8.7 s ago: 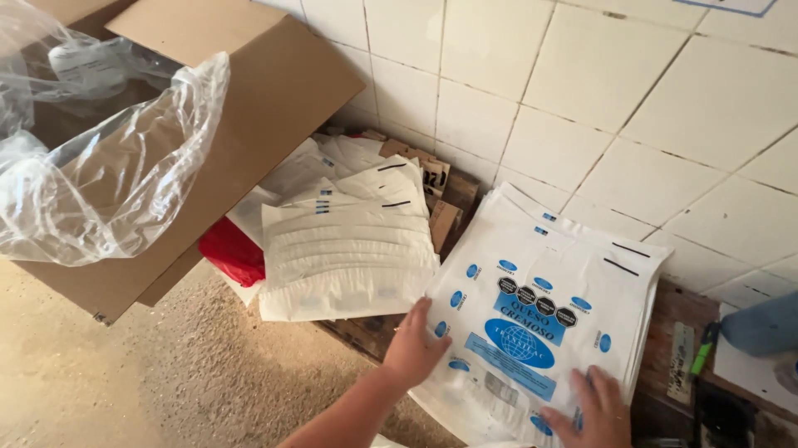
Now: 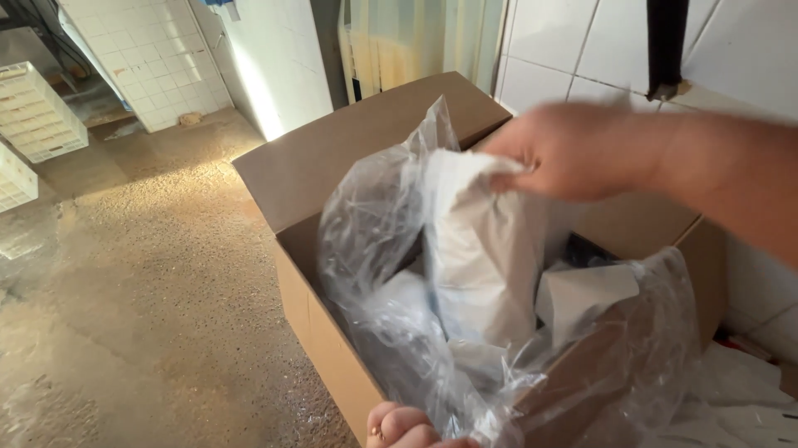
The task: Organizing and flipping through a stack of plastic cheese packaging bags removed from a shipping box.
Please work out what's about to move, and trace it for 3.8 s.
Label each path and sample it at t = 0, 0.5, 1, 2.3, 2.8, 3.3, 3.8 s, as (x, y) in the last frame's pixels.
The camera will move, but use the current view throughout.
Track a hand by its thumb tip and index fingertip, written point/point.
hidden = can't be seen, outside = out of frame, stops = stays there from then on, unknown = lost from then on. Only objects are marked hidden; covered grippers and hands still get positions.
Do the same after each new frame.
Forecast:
stack of white and blue plastic cheese bags: (480, 255) (638, 438) outside (615, 445) outside outside outside
right hand: (496, 197)/(487, 183) outside unknown

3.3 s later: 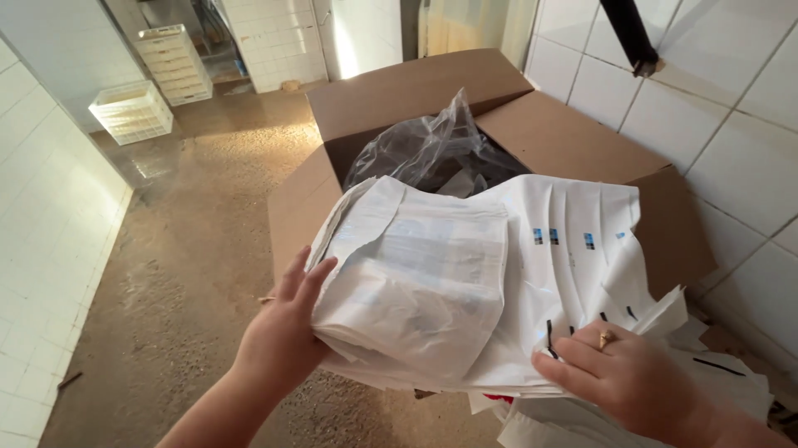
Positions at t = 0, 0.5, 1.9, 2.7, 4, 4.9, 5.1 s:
stack of white and blue plastic cheese bags: (468, 284) (435, 278) outside outside outside outside outside
left hand: (342, 344)/(328, 262) (272, 278)/(277, 278) outside/(726, 400) outside outside outside outside

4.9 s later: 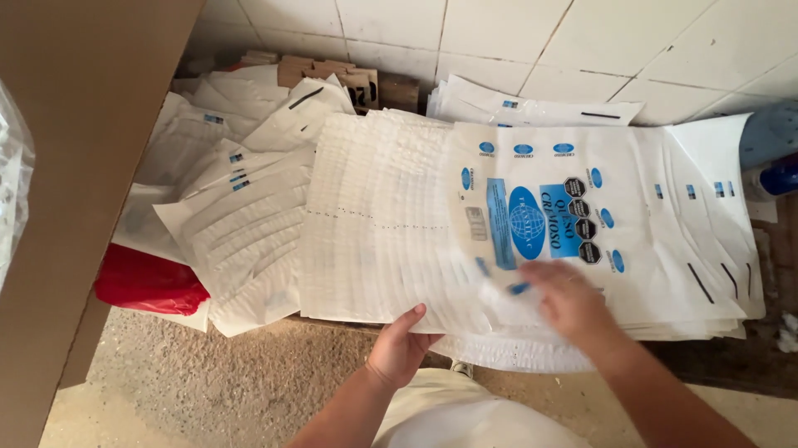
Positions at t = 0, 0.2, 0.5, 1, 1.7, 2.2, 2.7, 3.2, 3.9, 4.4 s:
stack of white and blue plastic cheese bags: (530, 227) (529, 227) (529, 228) (530, 227) (529, 226) (525, 231) (520, 237) stops
left hand: (422, 306)/(440, 293) (423, 307)/(440, 295) (423, 307)/(442, 294) (413, 358)/(430, 365) (400, 290)/(377, 256) (404, 284)/(395, 255) (392, 253)/(382, 253) (409, 272)/(393, 246) (409, 274)/(388, 247) (411, 282)/(392, 241)
right hand: (544, 298)/(521, 268) (577, 299)/(549, 275) (508, 339)/(494, 291) (502, 315)/(495, 286) (479, 262)/(491, 250) (433, 263)/(440, 245) (420, 247)/(417, 237) (489, 232)/(481, 216) (497, 240)/(513, 219) (598, 225)/(597, 228)

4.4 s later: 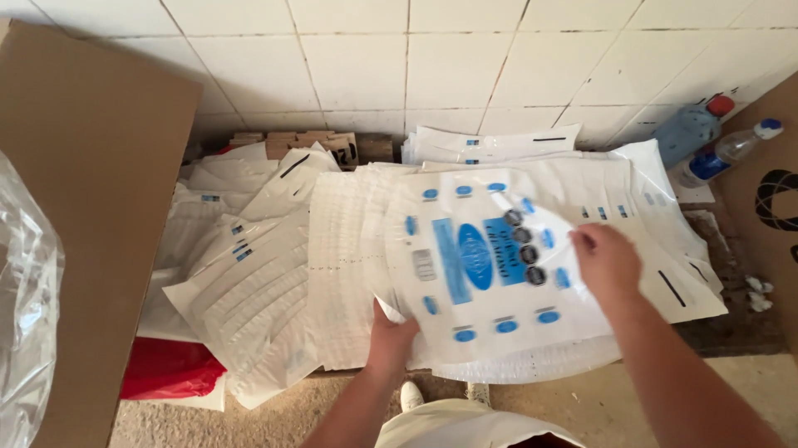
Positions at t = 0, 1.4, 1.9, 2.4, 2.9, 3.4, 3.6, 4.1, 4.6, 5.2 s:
left hand: (427, 315)/(398, 282) (392, 290)/(390, 294) (410, 305)/(406, 291) (426, 306)/(401, 283) (422, 302)/(396, 283) (420, 312)/(398, 286) (421, 312)/(396, 287) (411, 299)/(388, 284) (412, 306)/(394, 289) (391, 299)/(391, 294)
right hand: (575, 232)/(575, 235) (442, 310)/(442, 312) (443, 318)/(440, 310) (425, 318)/(427, 306) (485, 278)/(487, 274) (669, 208)/(618, 196) (493, 268)/(468, 248) (439, 301)/(426, 286) (442, 293)/(440, 280) (405, 322)/(398, 282)

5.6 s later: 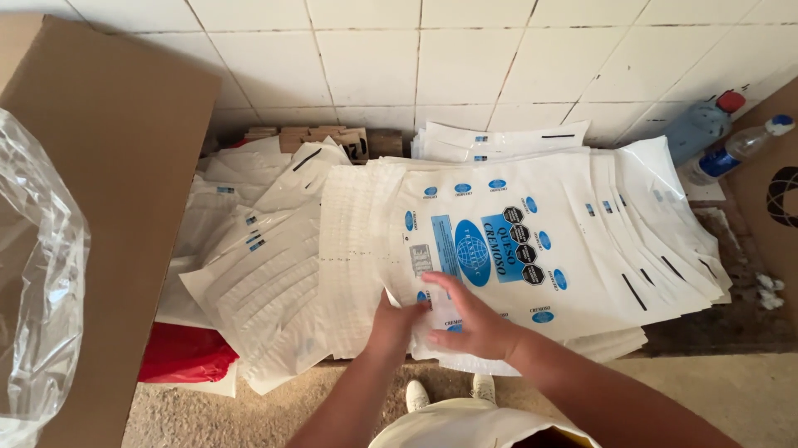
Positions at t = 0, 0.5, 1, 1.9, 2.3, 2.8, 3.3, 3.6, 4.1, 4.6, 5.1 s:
stack of white and blue plastic cheese bags: (517, 246) (511, 244) (508, 244) (507, 241) (509, 243) (510, 243) (497, 248) (497, 246) (502, 251) (499, 249) (513, 250)
left hand: (437, 300)/(411, 277) (402, 263)/(398, 249) (372, 320)/(342, 281) (388, 290)/(370, 279) (347, 288)/(346, 288) (388, 287)/(374, 262) (344, 324)/(316, 301) (353, 325)/(316, 295) (340, 304)/(335, 290) (370, 272)/(364, 268) (383, 290)/(371, 270)
right hand: (429, 337)/(425, 278) (508, 249)/(510, 254) (462, 306)/(459, 292) (449, 308)/(449, 299) (432, 323)/(404, 304) (395, 360)/(397, 293) (485, 261)/(489, 262) (439, 306)/(420, 284) (409, 319)/(399, 310) (398, 325)/(384, 314) (469, 350)/(469, 336)

